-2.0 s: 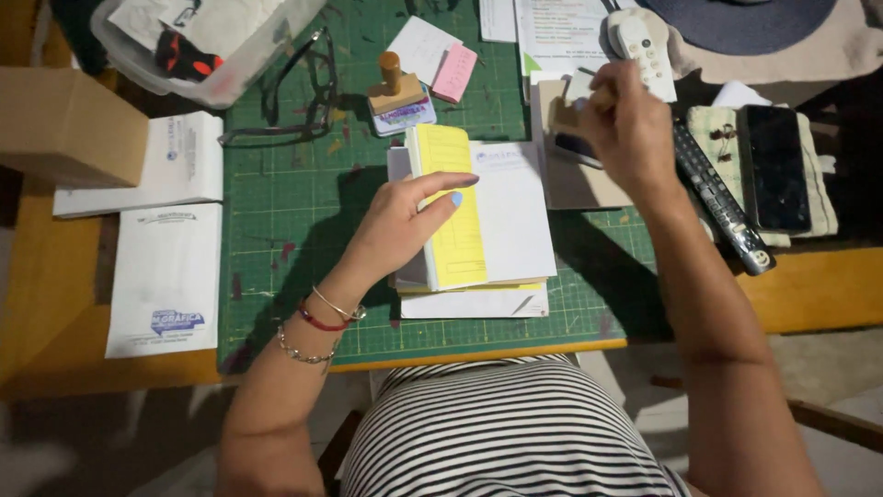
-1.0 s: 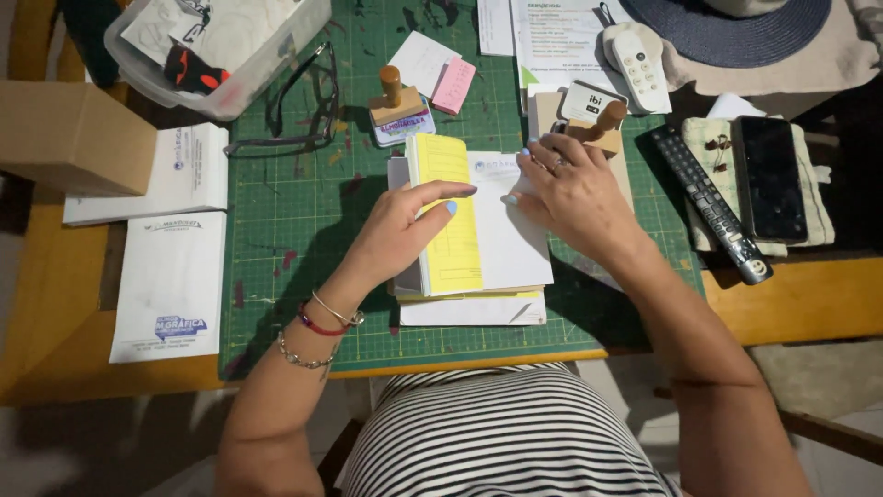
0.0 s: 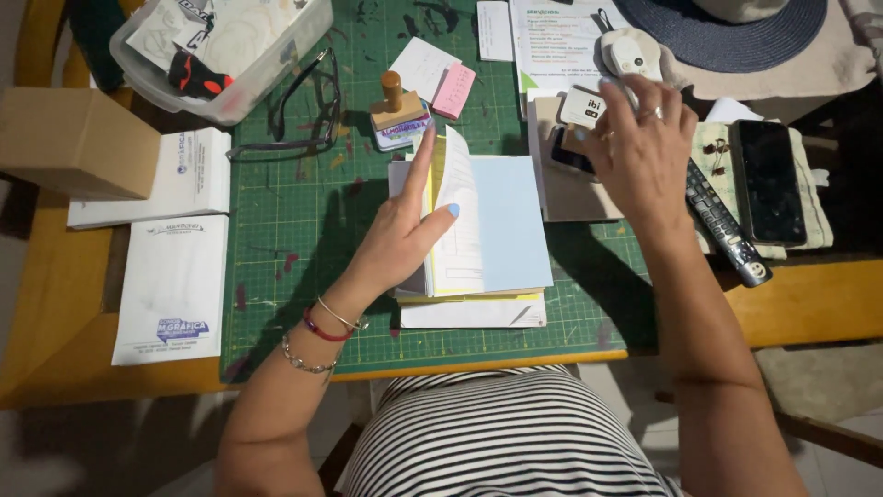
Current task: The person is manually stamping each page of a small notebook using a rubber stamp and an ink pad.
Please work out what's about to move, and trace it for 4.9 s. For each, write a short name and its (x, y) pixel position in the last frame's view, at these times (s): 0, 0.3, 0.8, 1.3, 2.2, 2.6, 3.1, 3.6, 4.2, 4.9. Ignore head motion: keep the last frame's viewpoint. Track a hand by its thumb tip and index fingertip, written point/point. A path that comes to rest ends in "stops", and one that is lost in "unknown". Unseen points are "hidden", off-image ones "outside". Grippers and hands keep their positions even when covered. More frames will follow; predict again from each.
wooden rubber stamp: (590, 138) (589, 136) (586, 140) (588, 139) (500, 163) (497, 166) (579, 126) (590, 142) stops
left hand: (448, 209)/(432, 130) (447, 212)/(468, 162) (445, 210)/(460, 164) (446, 209)/(474, 184) (439, 212)/(466, 179) (438, 210)/(468, 180) (441, 210)/(469, 182) (438, 210)/(467, 179) (445, 212)/(469, 176) (440, 211)/(465, 172)
right hand: (584, 132)/(606, 86) (605, 128)/(610, 112) (595, 137)/(604, 115) (601, 130)/(612, 115) (508, 159)/(508, 140) (501, 160)/(502, 145) (585, 119)/(603, 97) (554, 135)/(565, 143) (580, 130)/(571, 112) (527, 176)/(532, 141)

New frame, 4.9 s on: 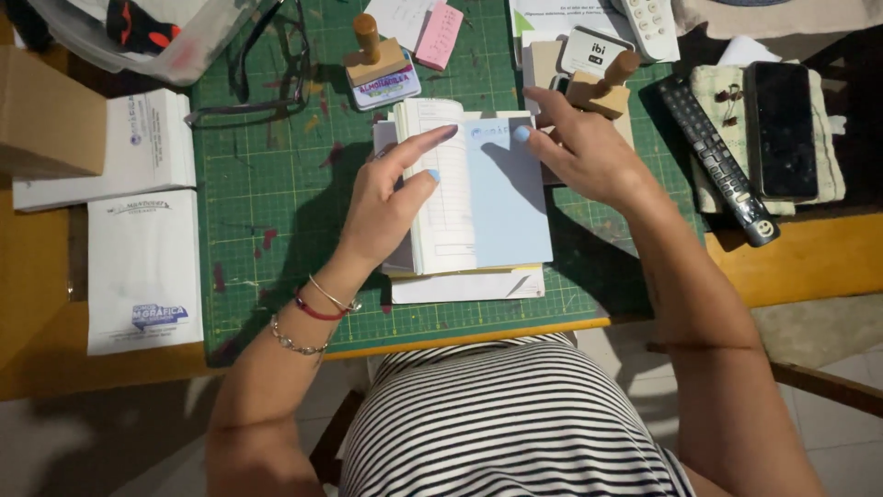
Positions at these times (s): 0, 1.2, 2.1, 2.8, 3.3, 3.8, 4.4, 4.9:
left hand: (428, 175)/(455, 129) (417, 172)/(436, 117) (419, 176)/(446, 130) (447, 174)/(444, 127) (442, 170)/(454, 148) (418, 171)/(451, 136) (416, 168)/(432, 117) (423, 167)/(444, 119)
right hand: (525, 130)/(529, 89) (512, 268)/(484, 144) (519, 167)/(514, 129) (503, 202)/(492, 133) (616, 70)/(623, 50) (584, 101)/(601, 131) (530, 184)/(564, 199) (519, 193)/(553, 201)

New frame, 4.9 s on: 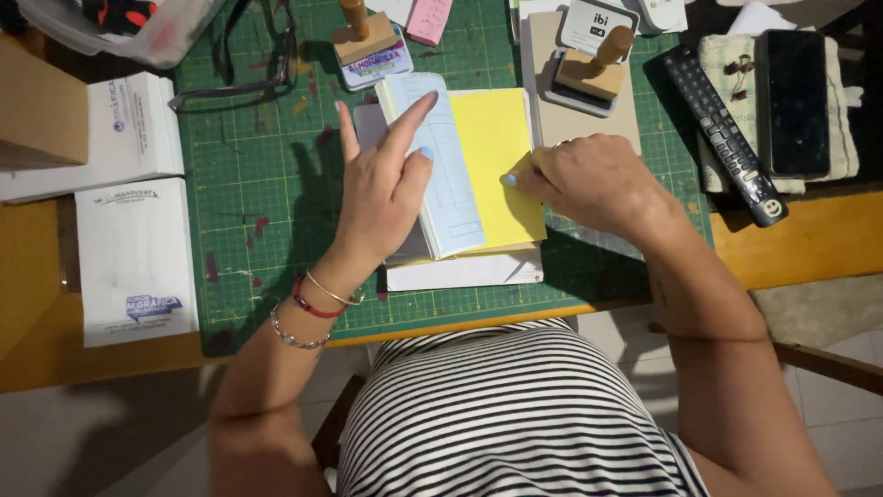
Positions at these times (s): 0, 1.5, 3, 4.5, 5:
wooden rubber stamp: (595, 69) (597, 66) (479, 97) (599, 67) (599, 67)
left hand: (414, 149)/(436, 97) (409, 158)/(443, 112) (405, 160)/(446, 130) (416, 151)/(449, 142) (418, 153)/(450, 134)
right hand: (516, 174)/(552, 182) (595, 60)/(620, 40) (491, 86)/(488, 69) (505, 151)/(512, 92) (512, 165)/(524, 156)

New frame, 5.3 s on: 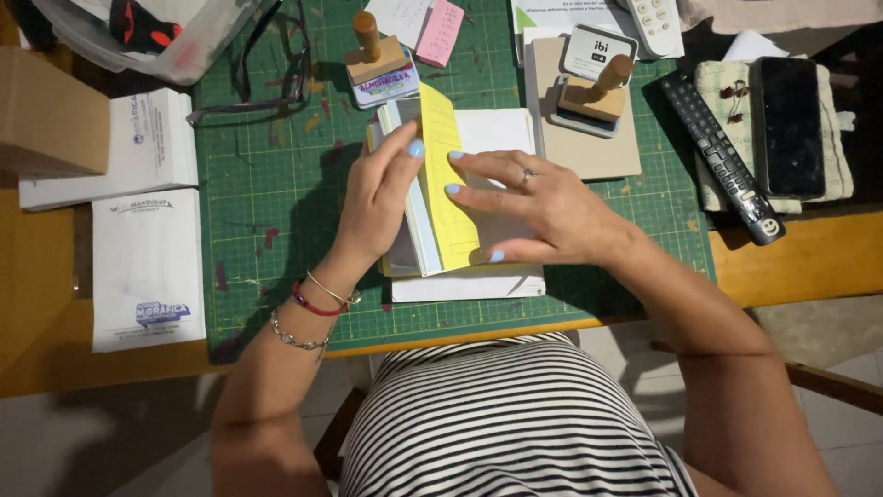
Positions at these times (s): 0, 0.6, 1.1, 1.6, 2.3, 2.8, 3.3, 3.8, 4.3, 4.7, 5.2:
wooden rubber stamp: (596, 94) (595, 93) (593, 96) (589, 97) (510, 111) (482, 120) (501, 112) (586, 96) (602, 98) stops
left hand: (419, 151)/(438, 122) (422, 164)/(454, 132) (432, 169)/(454, 150) (427, 169)/(455, 155) (418, 168)/(446, 155) (419, 166)/(447, 156) (420, 168)/(448, 159) (420, 166)/(448, 159) (424, 168)/(449, 154) (423, 168)/(449, 155) (421, 172)/(451, 142)
right hand: (488, 256)/(450, 196) (586, 83)/(615, 34) (609, 80)/(618, 66) (595, 83)/(610, 66) (516, 102)/(526, 79) (498, 105)/(493, 92) (513, 102)/(514, 72) (579, 85)/(596, 33) (517, 151)/(518, 118) (522, 154)/(510, 121) (528, 139)/(526, 165)

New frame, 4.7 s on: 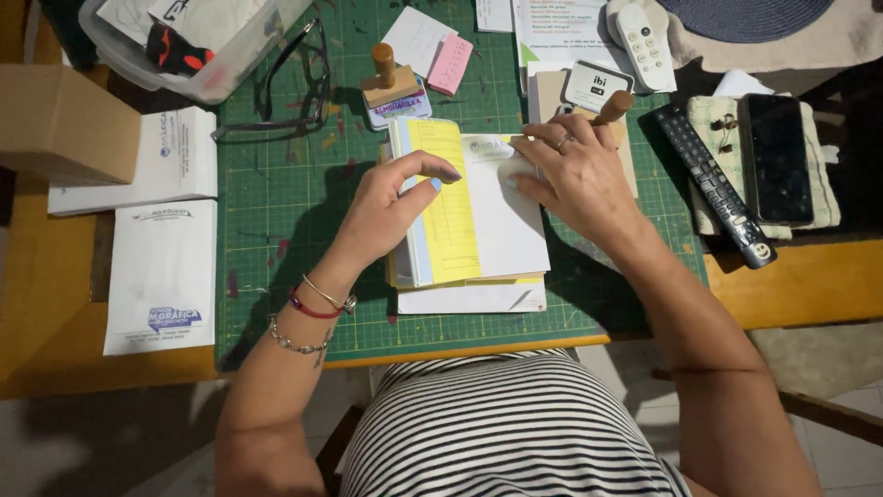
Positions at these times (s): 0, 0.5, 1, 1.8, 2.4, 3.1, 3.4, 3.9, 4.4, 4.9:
wooden rubber stamp: (604, 117) (604, 117) (604, 117) (604, 117) (604, 117) (604, 117) (604, 117) (595, 119) (591, 115) (497, 142)
left hand: (432, 185)/(457, 174) (431, 188)/(459, 161) (446, 184)/(452, 146) (432, 166)/(439, 151) (440, 176)/(450, 153) (455, 182)/(455, 142) (431, 180)/(414, 99) (443, 185)/(456, 170) (433, 184)/(464, 166) (426, 185)/(456, 175)
right hand: (524, 175)/(513, 144) (531, 161)/(528, 185) (478, 236)/(455, 194) (479, 237)/(458, 189) (492, 237)/(476, 163) (475, 257)/(458, 205) (581, 110)/(590, 73) (598, 113)/(617, 98) (600, 106)/(617, 88) (512, 139)/(511, 119)

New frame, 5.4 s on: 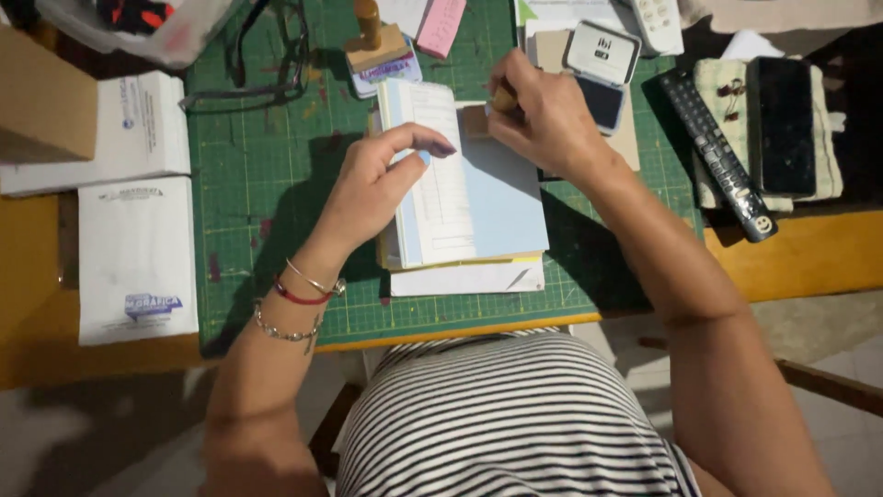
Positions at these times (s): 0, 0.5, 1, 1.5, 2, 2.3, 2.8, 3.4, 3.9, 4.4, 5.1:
wooden rubber stamp: (493, 113) (586, 75) (621, 82) (621, 82) (621, 82) (621, 82) (621, 82) (621, 82) (608, 83) (600, 83) (597, 85)
left hand: (422, 159)/(454, 152) (427, 158)/(460, 155) (426, 157)/(460, 153) (426, 158)/(460, 156) (426, 162)/(462, 154) (428, 165)/(463, 154) (429, 167)/(462, 146) (456, 150)/(465, 147) (428, 161)/(415, 72) (437, 162)/(460, 160) (431, 163)/(457, 156)
right hand: (500, 111)/(499, 87) (593, 62)/(613, 42) (556, 88)/(569, 55) (508, 136)/(519, 88) (516, 129)/(522, 101) (520, 123)/(520, 116) (542, 119)/(502, 132) (478, 196)/(464, 158) (562, 88)/(576, 62) (617, 76)/(630, 59) (607, 76)/(624, 65)

